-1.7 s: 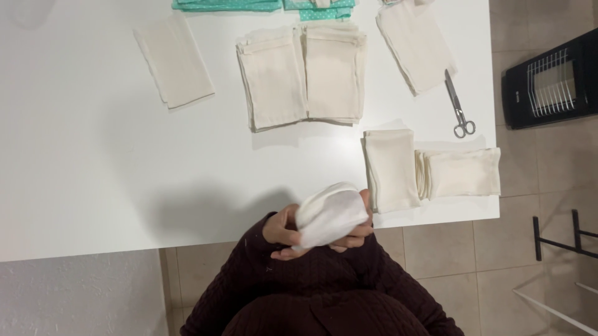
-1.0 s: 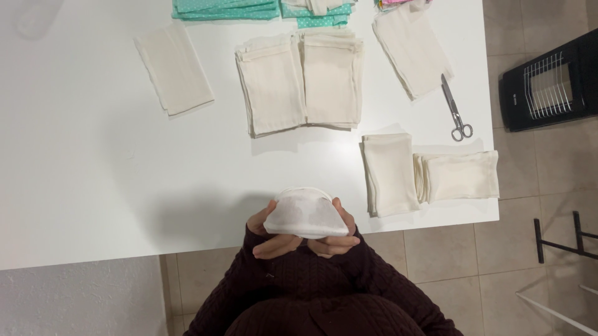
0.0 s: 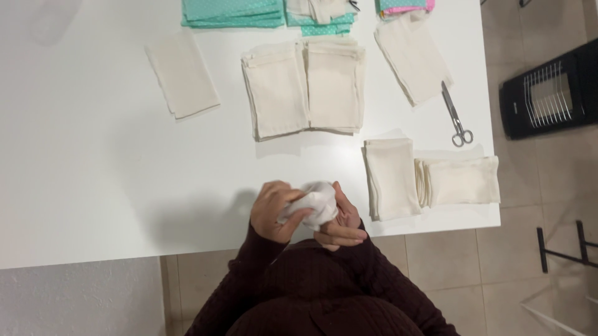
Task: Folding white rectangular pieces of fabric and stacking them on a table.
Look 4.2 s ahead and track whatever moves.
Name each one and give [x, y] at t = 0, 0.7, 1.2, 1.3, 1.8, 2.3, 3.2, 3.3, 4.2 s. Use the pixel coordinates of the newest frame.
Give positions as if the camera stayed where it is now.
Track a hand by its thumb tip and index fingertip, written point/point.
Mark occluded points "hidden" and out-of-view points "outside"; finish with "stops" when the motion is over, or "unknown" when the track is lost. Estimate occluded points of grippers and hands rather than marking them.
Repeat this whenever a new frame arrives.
white fabric pouch: [313, 204] [299, 199] [301, 191] [299, 191] [301, 189] [313, 195] [333, 213] [329, 212] [337, 212]
left hand: [311, 214]/[303, 194] [262, 170]/[266, 185] [261, 177]/[264, 199] [259, 179]/[262, 201] [289, 230]/[287, 216] [318, 179]/[326, 179] [300, 222]/[310, 217] [297, 218]/[306, 215] [332, 212]/[331, 200]
right hand: [337, 182]/[306, 195] [331, 188]/[324, 207] [319, 194]/[329, 163] [328, 191]/[326, 178] [347, 202]/[339, 189] [328, 194]/[326, 187] [345, 218]/[351, 216] [348, 217]/[354, 217] [329, 225]/[344, 198]

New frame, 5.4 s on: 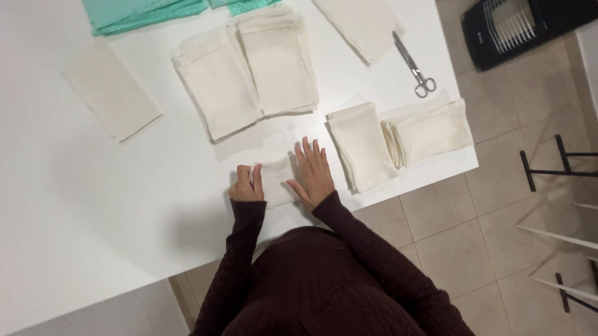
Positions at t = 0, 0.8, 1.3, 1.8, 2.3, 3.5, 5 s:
white fabric pouch: [282, 181] [329, 193] [373, 149] [362, 165] [358, 148] [352, 136] [365, 162]
stack of cream fabric pieces: [362, 147] [362, 147] [384, 145] [375, 155] [369, 135] [361, 125] [364, 158]
left hand: [259, 164]/[253, 174] [317, 166]/[302, 155] [367, 116]/[371, 93] [353, 137]/[344, 117] [359, 123]/[349, 116] [354, 97]/[351, 91] [372, 153]/[381, 122]
right hand: [287, 179]/[294, 148] [350, 201]/[352, 195] [394, 173]/[391, 175] [391, 179]/[394, 182] [354, 133]/[363, 115] [360, 126]/[362, 122] [430, 115]/[432, 103]

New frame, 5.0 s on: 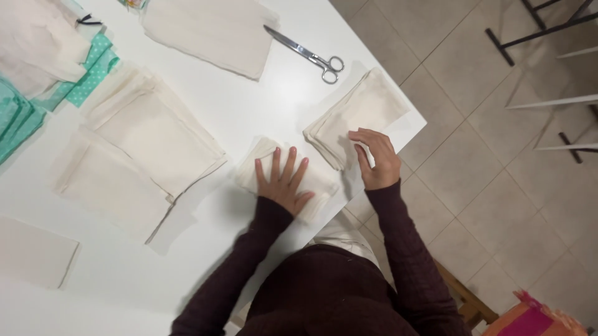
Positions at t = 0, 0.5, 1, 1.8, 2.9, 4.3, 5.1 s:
stack of cream fabric pieces: [357, 117] [365, 140] [370, 139] [373, 143] [373, 143] [318, 187] [305, 193]
left hand: [313, 188]/[307, 156] [352, 162]/[323, 146] [345, 154]/[336, 155] [339, 146]/[331, 144] [363, 154]/[356, 156] [312, 217]/[296, 210] [295, 236]/[293, 231]
right hand: [352, 142]/[348, 133] [340, 152]/[333, 144] [357, 150]/[354, 150] [366, 150]/[363, 151] [371, 146]/[356, 139] [331, 217]/[316, 196] [328, 216]/[316, 214]

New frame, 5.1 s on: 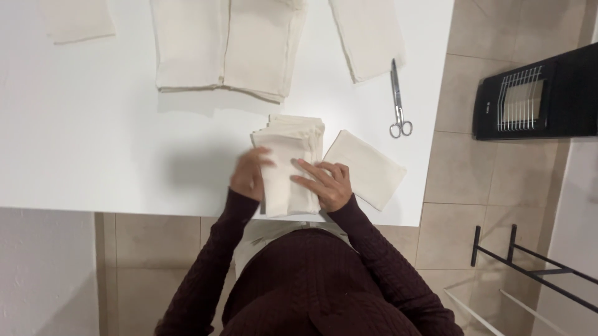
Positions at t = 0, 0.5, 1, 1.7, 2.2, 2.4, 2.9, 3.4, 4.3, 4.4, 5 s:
stack of cream fabric pieces: [297, 126] [297, 126] [298, 170] [300, 160] [71, 246] outside outside outside stops
flat cream fabric rectangle: [366, 168] [366, 168] [366, 168] [366, 168] [366, 168] [366, 168] hidden hidden [329, 165] [317, 169] [354, 189]
left hand: [268, 170]/[270, 165] [252, 176]/[245, 168] [283, 162]/[269, 145] [312, 173]/[294, 158] [133, 237]/[113, 204] [19, 227]/outside outside outside [101, 89]/[101, 68] [147, 103]/[151, 83] [201, 93]/[199, 77]
right hand: [302, 182]/[295, 174] [283, 180]/[273, 172] [305, 180]/[298, 170] [290, 160]/[293, 132] [222, 184]/[212, 150] [170, 170]/[166, 132] [32, 124]/[26, 81] [51, 144]/[41, 111] [311, 159]/[334, 151] [299, 156]/[324, 144] [342, 182]/[357, 165]

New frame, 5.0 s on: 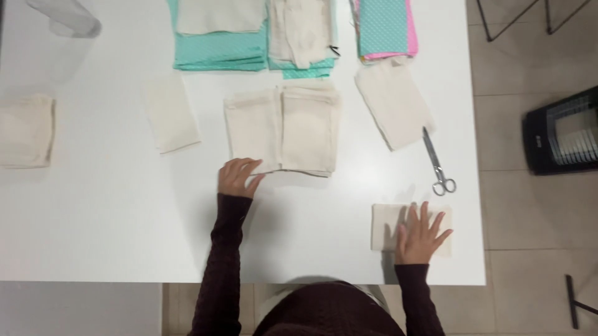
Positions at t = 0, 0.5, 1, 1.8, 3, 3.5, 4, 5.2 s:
white fabric pouch: [254, 129] [244, 124] [267, 220] [283, 213] [274, 229] [311, 241] [301, 259] [297, 266]
left hand: [264, 173]/[262, 161] [255, 153]/[258, 150] [243, 186]/[249, 183] [315, 239]/[314, 240] [275, 208]/[263, 208] [301, 252]/[301, 247] [282, 236]/[292, 230] [275, 247]/[296, 244]
right hand: [397, 223]/[408, 205] [313, 188]/[307, 171] [304, 230]/[304, 219] [327, 235]/[322, 213] [281, 244]/[287, 254] [311, 219]/[317, 217] [326, 265]/[307, 275] [340, 255]/[315, 279]

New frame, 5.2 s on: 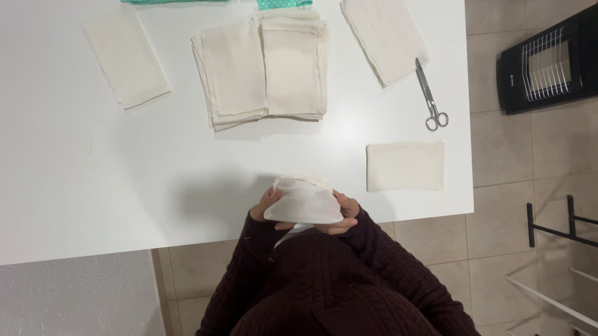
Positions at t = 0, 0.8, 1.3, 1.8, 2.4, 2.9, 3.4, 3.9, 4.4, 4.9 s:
white fabric pouch: [303, 202] [310, 189] [303, 190] [300, 179] [306, 176] [312, 185] [311, 151] [297, 153] [296, 147] [296, 160]
left hand: [278, 188]/[298, 186] [308, 208]/[299, 185] [278, 200]/[279, 206] [251, 179]/[257, 176] [254, 171]/[264, 171] [250, 166]/[257, 169] [262, 159]/[268, 161] [291, 158]/[297, 139] [287, 160]/[287, 134] [274, 145]/[259, 142]
right hand: [345, 189]/[323, 210] [328, 171]/[332, 220] [329, 168]/[325, 160] [356, 152]/[347, 167] [346, 181]/[351, 189] [357, 156]/[371, 184] [352, 161]/[349, 151] [329, 144]/[333, 143] [314, 158]/[328, 139] [320, 163]/[336, 145]

